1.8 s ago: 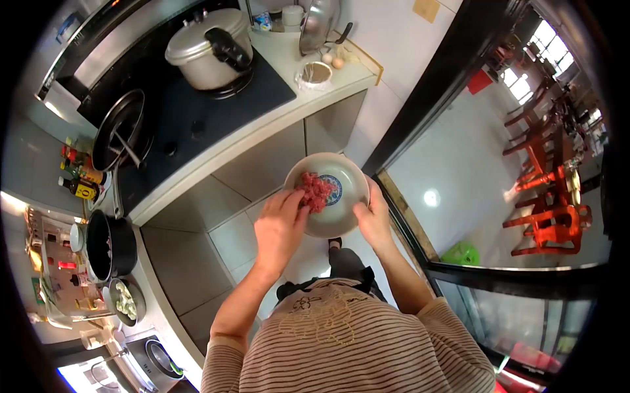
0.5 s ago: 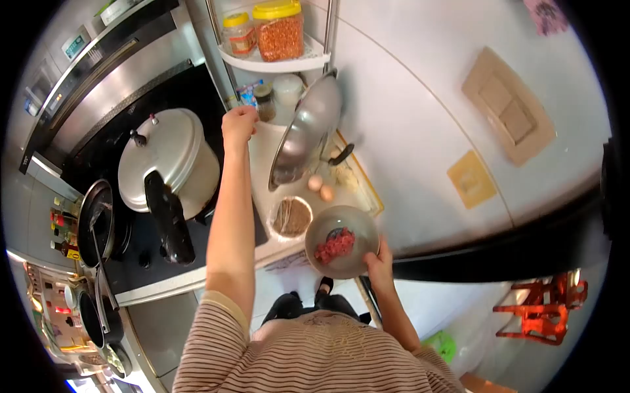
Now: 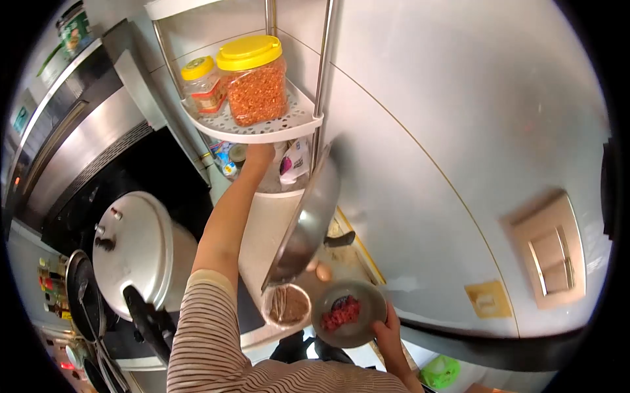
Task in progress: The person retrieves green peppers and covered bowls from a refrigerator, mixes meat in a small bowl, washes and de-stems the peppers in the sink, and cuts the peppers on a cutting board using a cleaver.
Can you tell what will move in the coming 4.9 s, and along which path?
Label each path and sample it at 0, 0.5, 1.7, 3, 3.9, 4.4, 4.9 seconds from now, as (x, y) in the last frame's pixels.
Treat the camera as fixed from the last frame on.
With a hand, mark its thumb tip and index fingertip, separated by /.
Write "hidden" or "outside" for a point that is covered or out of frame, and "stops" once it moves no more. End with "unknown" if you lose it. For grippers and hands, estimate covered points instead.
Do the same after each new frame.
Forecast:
ceramic bowl with blue center pattern: (349, 314) (353, 302) (351, 299) (350, 301) (352, 328) (347, 343) (338, 346)
raw minced meat: (342, 313) (345, 302) (342, 298) (341, 301) (359, 335) (354, 349) (343, 350)
left hand: (270, 139)/(269, 132) (269, 127)/(268, 123) (269, 128)/(268, 126) (257, 118)/(261, 117) (349, 336)/(352, 328) (346, 352)/(356, 341) (333, 357)/(349, 348)
right hand: (373, 324)/(375, 299) (373, 313)/(380, 293) (369, 312)/(376, 291) (371, 318)/(375, 294) (372, 344)/(377, 313) (373, 349)/(370, 322) (363, 350)/(361, 324)

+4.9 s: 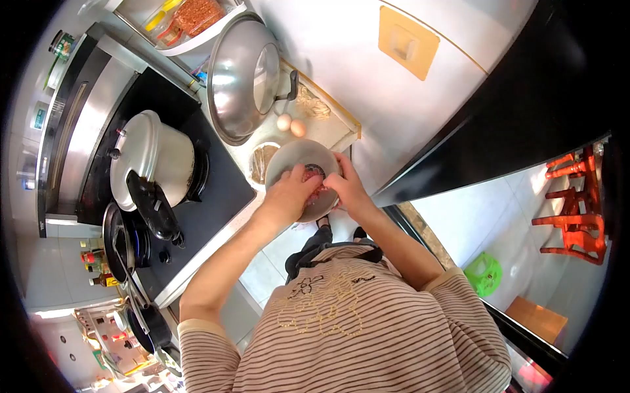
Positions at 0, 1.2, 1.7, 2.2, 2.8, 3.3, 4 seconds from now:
ceramic bowl with blue center pattern: (304, 180) (304, 168) (305, 162) (307, 156) (306, 159) (307, 154) (302, 157)
raw minced meat: (312, 185) (310, 173) (312, 168) (301, 156) (318, 171) (317, 173) hidden
left hand: (303, 196)/(317, 182) (305, 174)/(307, 159) (310, 168)/(311, 159) (302, 157)/(300, 144) (317, 168)/(315, 160) (321, 177)/(322, 170) (320, 170)/(324, 159)
right hand: (328, 177)/(329, 157) (325, 167)/(327, 143) (328, 162)/(330, 137) (326, 156)/(328, 131) (326, 161)/(329, 132) (331, 152)/(329, 131) (325, 158)/(324, 134)

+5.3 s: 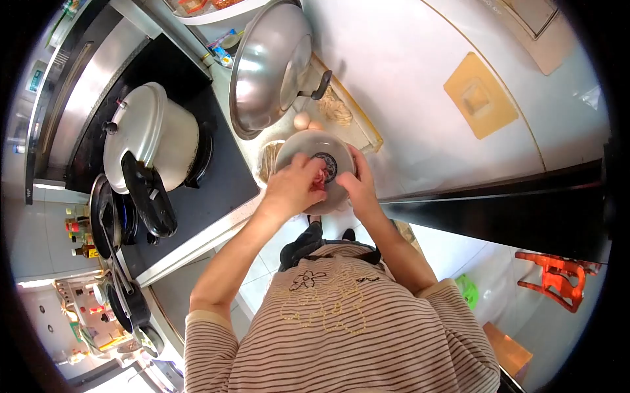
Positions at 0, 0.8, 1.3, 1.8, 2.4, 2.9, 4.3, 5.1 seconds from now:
ceramic bowl with blue center pattern: (315, 171) (318, 169) (318, 158) (323, 152) (333, 148) (328, 147) (332, 149) (340, 203)
raw minced meat: (318, 180) (311, 184) (312, 169) (309, 165) (319, 155) (314, 155) (319, 152) (333, 225)
small white jar lid: hidden hidden hidden (253, 51) (267, 49) (269, 50) hidden hidden
left hand: (315, 185)/(320, 171) (307, 173)/(307, 159) (306, 182)/(307, 167) (228, 71)/(225, 70) (263, 47)/(263, 38) (264, 47)/(263, 40) (264, 18)/(265, 16) (324, 218)/(322, 199)
right hand: (340, 176)/(343, 147) (342, 174)/(345, 142) (342, 167)/(346, 136) (349, 159)/(349, 135) (353, 159)/(362, 139) (348, 155)/(357, 136) (355, 156)/(364, 135) (369, 211)/(362, 176)

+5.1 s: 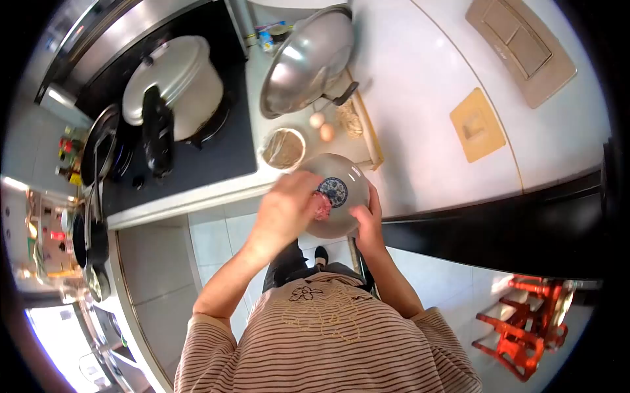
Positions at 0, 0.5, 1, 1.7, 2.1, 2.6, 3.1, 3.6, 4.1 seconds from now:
ceramic bowl with blue center pattern: (331, 196) (258, 239) (184, 330) (159, 365) (137, 338) (122, 332) (119, 336) (102, 307) (97, 300)
raw minced meat: (321, 206) (250, 237) (184, 324) (162, 359) hidden hidden hidden (105, 310) (101, 302)
left hand: (314, 198)/(319, 180) (242, 250)/(240, 246) (175, 337)/(173, 338) (155, 368)/(153, 368) (129, 341)/(128, 342) (115, 338)/(112, 337) (114, 347)/(113, 346) (97, 321)/(100, 321) (94, 313)/(98, 312)
right hand: (355, 208)/(357, 179) (272, 247)/(268, 214) (181, 338)/(169, 318) (150, 366)/(142, 354) (126, 334)/(121, 327) (110, 329)/(107, 321) (110, 337)/(108, 329) (101, 311)/(101, 303) (76, 308)/(72, 301)

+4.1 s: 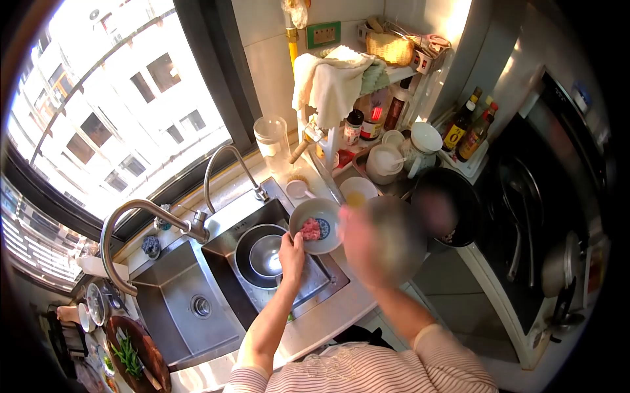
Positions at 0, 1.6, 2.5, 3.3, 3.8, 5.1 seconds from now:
perforated steel steamer plate: (326, 175) (314, 160) stops
white dishcloth: (333, 84) (333, 84) hidden (329, 290) (249, 337) (317, 82)
left hand: (298, 235)/(295, 234) (294, 227)/(290, 216) (264, 265)/(260, 255) (265, 317)/(263, 309) (215, 350)/(212, 342) (243, 319)/(240, 312)
right hand: (340, 230)/(345, 210) (326, 168)/(334, 153) (407, 32)/(397, 27) (319, 320)/(314, 317) (240, 365)/(236, 364) (285, 209)/(280, 202)

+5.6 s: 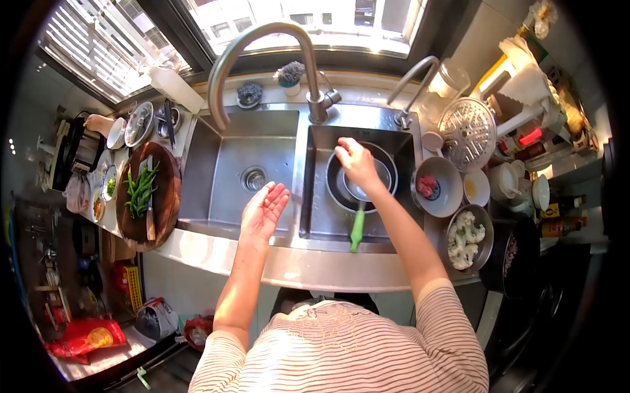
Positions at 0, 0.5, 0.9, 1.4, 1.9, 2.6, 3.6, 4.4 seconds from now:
steel ladle with green handle: (365, 182) (365, 182) (365, 182) (365, 182) (363, 187) (368, 158) (337, 168) (329, 167)
stainless steel basin: (361, 177) (361, 177) (361, 177) (361, 177) (361, 177) (358, 170) (238, 191) (238, 191)
bunch of green peppers: (140, 190) (140, 190) (140, 190) (140, 190) (140, 190) (140, 190) (140, 190) (143, 177)
left hand: (264, 187)/(274, 183) (258, 162)/(254, 160) (263, 159)/(259, 163) (261, 160)/(265, 160) (277, 178)/(277, 168) (329, 192)/(332, 187) (182, 209)/(164, 188) (140, 193)/(136, 176)
right hand: (339, 149)/(341, 141) (342, 83)/(346, 89) (333, 91)/(346, 78) (330, 97)/(331, 85) (360, 220)/(370, 204) (382, 209)/(375, 195) (302, 202)/(304, 190) (145, 211)/(143, 201)

